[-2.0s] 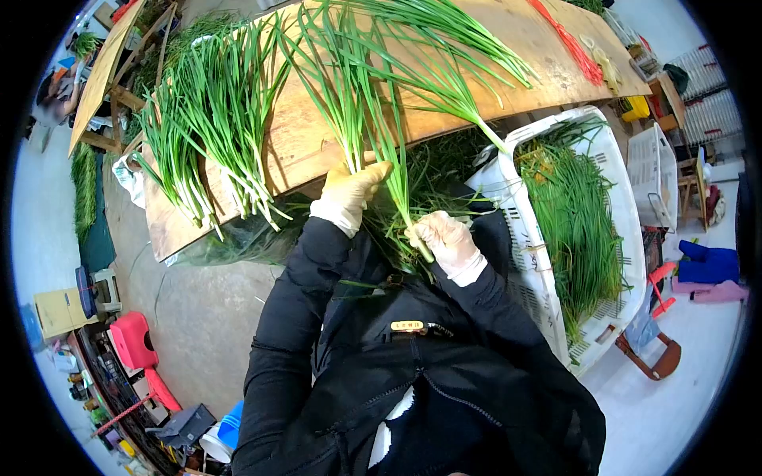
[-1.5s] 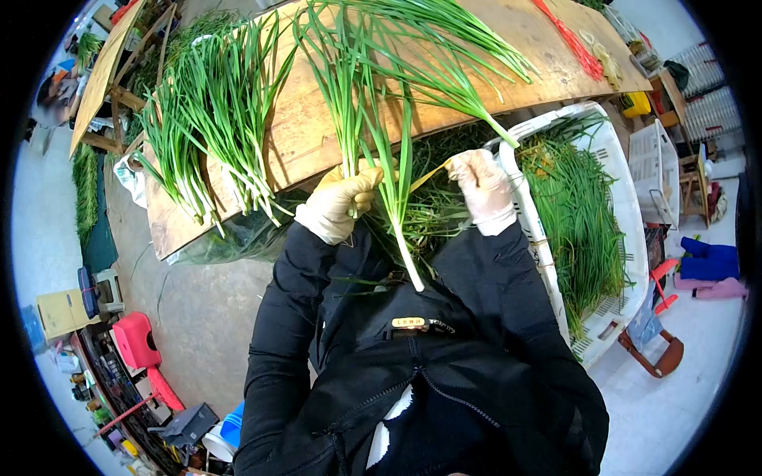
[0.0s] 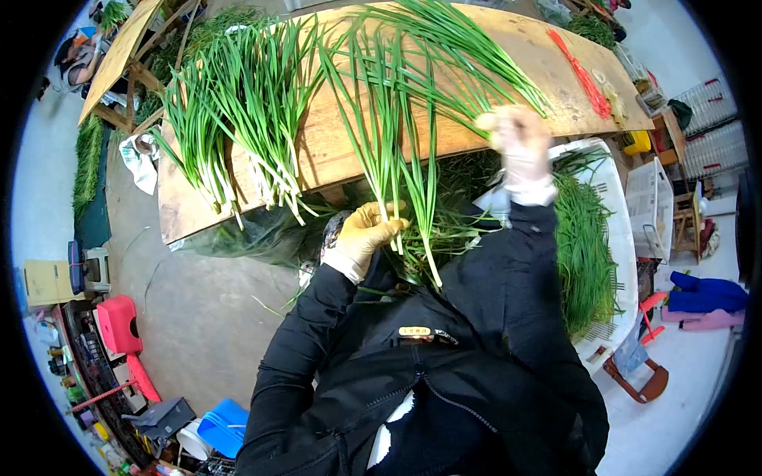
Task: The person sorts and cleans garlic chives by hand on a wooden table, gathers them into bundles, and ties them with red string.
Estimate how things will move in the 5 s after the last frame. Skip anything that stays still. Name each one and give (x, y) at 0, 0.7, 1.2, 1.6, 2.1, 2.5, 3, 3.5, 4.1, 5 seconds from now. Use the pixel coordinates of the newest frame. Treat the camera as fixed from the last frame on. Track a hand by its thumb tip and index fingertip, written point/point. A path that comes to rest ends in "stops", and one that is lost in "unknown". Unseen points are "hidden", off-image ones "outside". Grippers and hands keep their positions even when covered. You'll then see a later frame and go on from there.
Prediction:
handful of garlic chives: (379, 137) (391, 140) (366, 111) (402, 122) (385, 112) (385, 118) (399, 128) (369, 115) (375, 119) (381, 126)
small sprig of garlic chives: (464, 105) (464, 105) (470, 134) (443, 149) (421, 143) (446, 126) (440, 159) (405, 151) (427, 158) (468, 147)
left hand: (398, 225)/(398, 208) (418, 218)/(428, 206) (403, 168)/(411, 168) (438, 193)/(437, 186) (412, 167)/(418, 164) (422, 186)/(419, 164) (439, 195)/(440, 184) (411, 168)/(413, 163) (423, 185)/(417, 182) (418, 193)/(414, 181)
right hand: (497, 112)/(494, 118) (488, 188)/(496, 173) (489, 196)/(463, 194) (443, 211)/(438, 214) (451, 255)/(463, 263) (454, 213)/(442, 215) (456, 201)/(449, 207) (455, 264)/(449, 274) (447, 198)/(444, 193) (466, 186)/(462, 190)

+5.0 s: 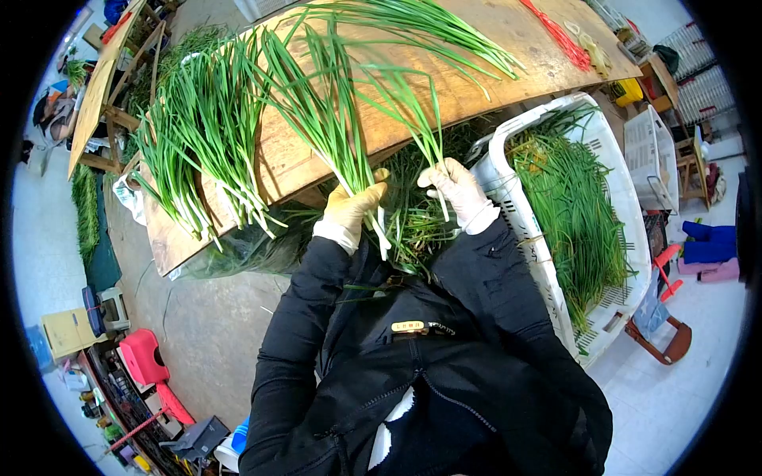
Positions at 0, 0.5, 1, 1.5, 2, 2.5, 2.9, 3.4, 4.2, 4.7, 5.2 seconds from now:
large pile of garlic chives: (226, 136) (226, 136) (226, 136) (226, 136) (226, 136) (226, 136) (226, 136) (211, 115) (258, 68) (270, 75) (266, 69)
handful of garlic chives: (330, 125) (329, 126) (206, 66) hidden hidden hidden hidden hidden hidden hidden hidden
single garlic chive stalk: hidden hidden (433, 33) (447, 40) (390, 123) (195, 75) hidden hidden hidden hidden hidden
left hand: (379, 186)/(376, 174) (376, 199)/(384, 184) (228, 132)/(231, 121) (233, 167)/(180, 146) (425, 212)/(418, 222) (212, 137)/(199, 111) (229, 164)/(182, 141) (243, 161)/(209, 140) (318, 135)/(311, 93) (316, 145)/(312, 103) (300, 147)/(301, 98)
right hand: (431, 169)/(427, 174) (419, 184)/(423, 176) (429, 250)/(431, 245) (474, 75)/(484, 66) (431, 217)/(432, 203) (403, 196)/(398, 192) (347, 108)/(345, 102) (268, 135)/(290, 120) (370, 111)/(380, 89) (408, 62)/(414, 39) (489, 54)/(494, 36)

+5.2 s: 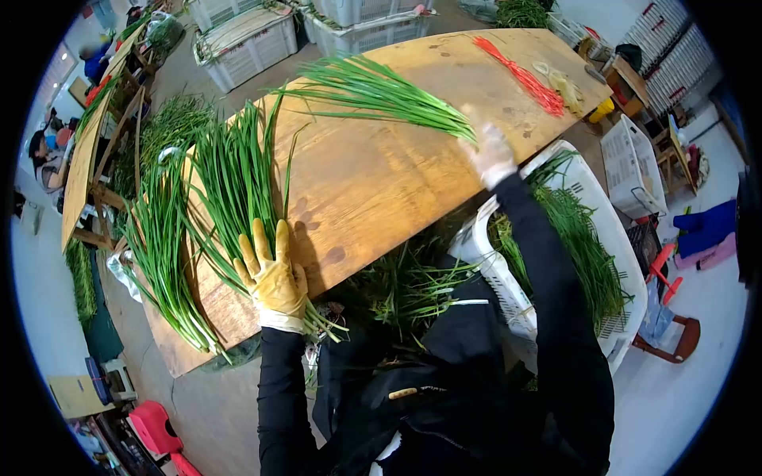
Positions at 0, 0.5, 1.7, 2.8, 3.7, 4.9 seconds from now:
large pile of garlic chives: (242, 196) (210, 219) (226, 241) stops
loose bunch of garlic chives: (393, 95) (383, 123) (384, 135) stops
few garlic chive stalks: hidden hidden (351, 213) (317, 238) (288, 247) (296, 261)
left hand: (289, 270)/(282, 224) (258, 276)/(242, 243) (382, 277)/(385, 262) (375, 300)/(378, 300) (328, 271)/(353, 269) (343, 283)/(341, 269)
right hand: (463, 139)/(468, 116) (465, 163)/(470, 158) (433, 246)/(406, 259) (460, 315)/(432, 300) (469, 131)/(478, 126) (423, 330)/(428, 328)

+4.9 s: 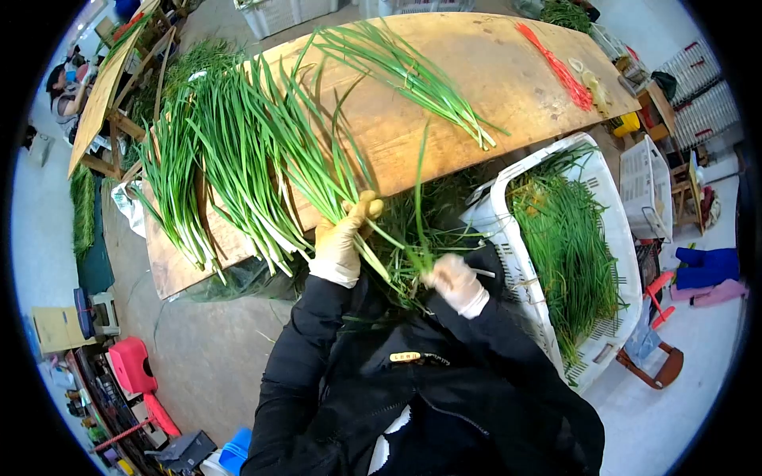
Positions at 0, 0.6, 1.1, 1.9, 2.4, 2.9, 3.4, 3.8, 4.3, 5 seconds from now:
loose bunch of garlic chives: (419, 81) (417, 76) (407, 84) (423, 85) (425, 91) (444, 86) (444, 86) (444, 86) (444, 86) (382, 126)
few garlic chive stalks: hidden hidden hidden hidden hidden (441, 144) (426, 157) (431, 159) (342, 117) (360, 132)
left hand: (362, 207)/(362, 196) (286, 178)/(223, 158) (404, 206)/(386, 156) (430, 143)/(425, 135) (415, 205)/(417, 192) (429, 209)/(432, 196) (436, 205)/(439, 191) (416, 194)/(444, 192) (366, 140)/(377, 138) (388, 162)/(396, 153)
right hand: (431, 276)/(435, 276) (470, 126)/(476, 121) (422, 73)/(415, 60) (487, 264)/(470, 236) (470, 156)/(478, 153) (482, 216)/(454, 224) (452, 221)/(424, 234) (439, 227)/(440, 225) (478, 178)/(484, 171) (434, 207)/(416, 218)

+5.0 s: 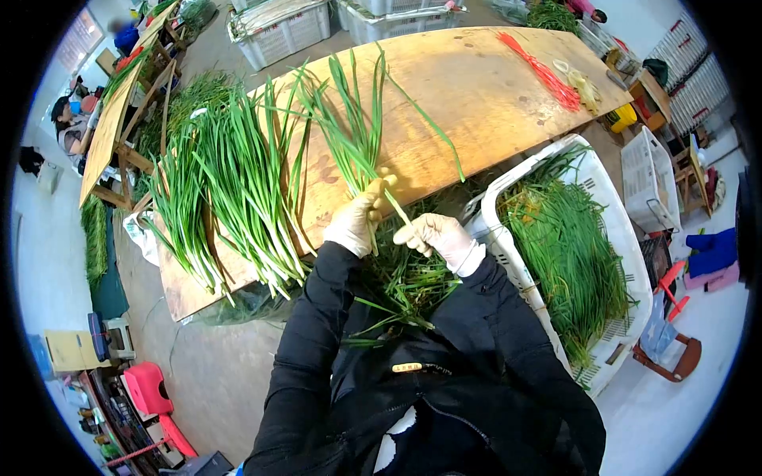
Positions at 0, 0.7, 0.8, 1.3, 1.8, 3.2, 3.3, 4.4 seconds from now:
large pile of garlic chives: (252, 193) (252, 193) (252, 193) (252, 193) (252, 193) (293, 170) (289, 161) (289, 161)
loose bunch of garlic chives: (360, 155) (366, 150) (369, 150) (366, 142) (352, 111) hidden hidden hidden
few garlic chive stalks: (345, 161) (343, 169) (345, 169) (312, 138) (339, 116) hidden hidden hidden
left hand: (373, 187)/(381, 177) (385, 198)/(391, 193) (381, 195)/(386, 189) (338, 157)/(335, 154) (346, 165)/(330, 142) (264, 208)/(254, 180) (266, 208)/(255, 180) (327, 210)/(291, 155)
right hand: (418, 225)/(403, 237) (396, 218)/(400, 215) (397, 218)/(400, 213) (441, 297)/(441, 287) (452, 192)/(443, 165) (330, 183)/(329, 154) (312, 197)/(311, 178) (562, 123)/(565, 122)

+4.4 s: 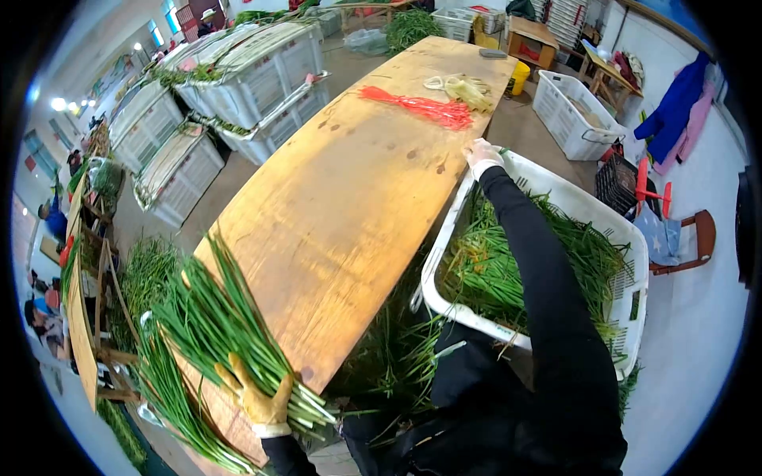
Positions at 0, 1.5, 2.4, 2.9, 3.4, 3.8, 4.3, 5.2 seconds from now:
slim bundle of garlic chives: (173, 399) (173, 399) (187, 413) (185, 414) (160, 472) outside (161, 411) (170, 323)
large pile of garlic chives: (229, 333) (229, 333) (229, 333) (233, 318) (256, 264) (279, 256) stops
piece of red string: hidden (379, 235) (303, 259) (270, 328) (227, 325) (222, 391) (213, 417) (213, 417)
left hand: (288, 384)/(230, 357) (358, 321)/(337, 306) (224, 438)/(189, 450) (220, 450)/(191, 450) outside unknown
right hand: (461, 151)/(464, 146) (411, 249)/(382, 243) (254, 308)/(252, 301) (249, 393)/(247, 387) (204, 379)/(205, 369) (194, 444)/(195, 437) outside/(181, 468) (172, 418)/(160, 386)

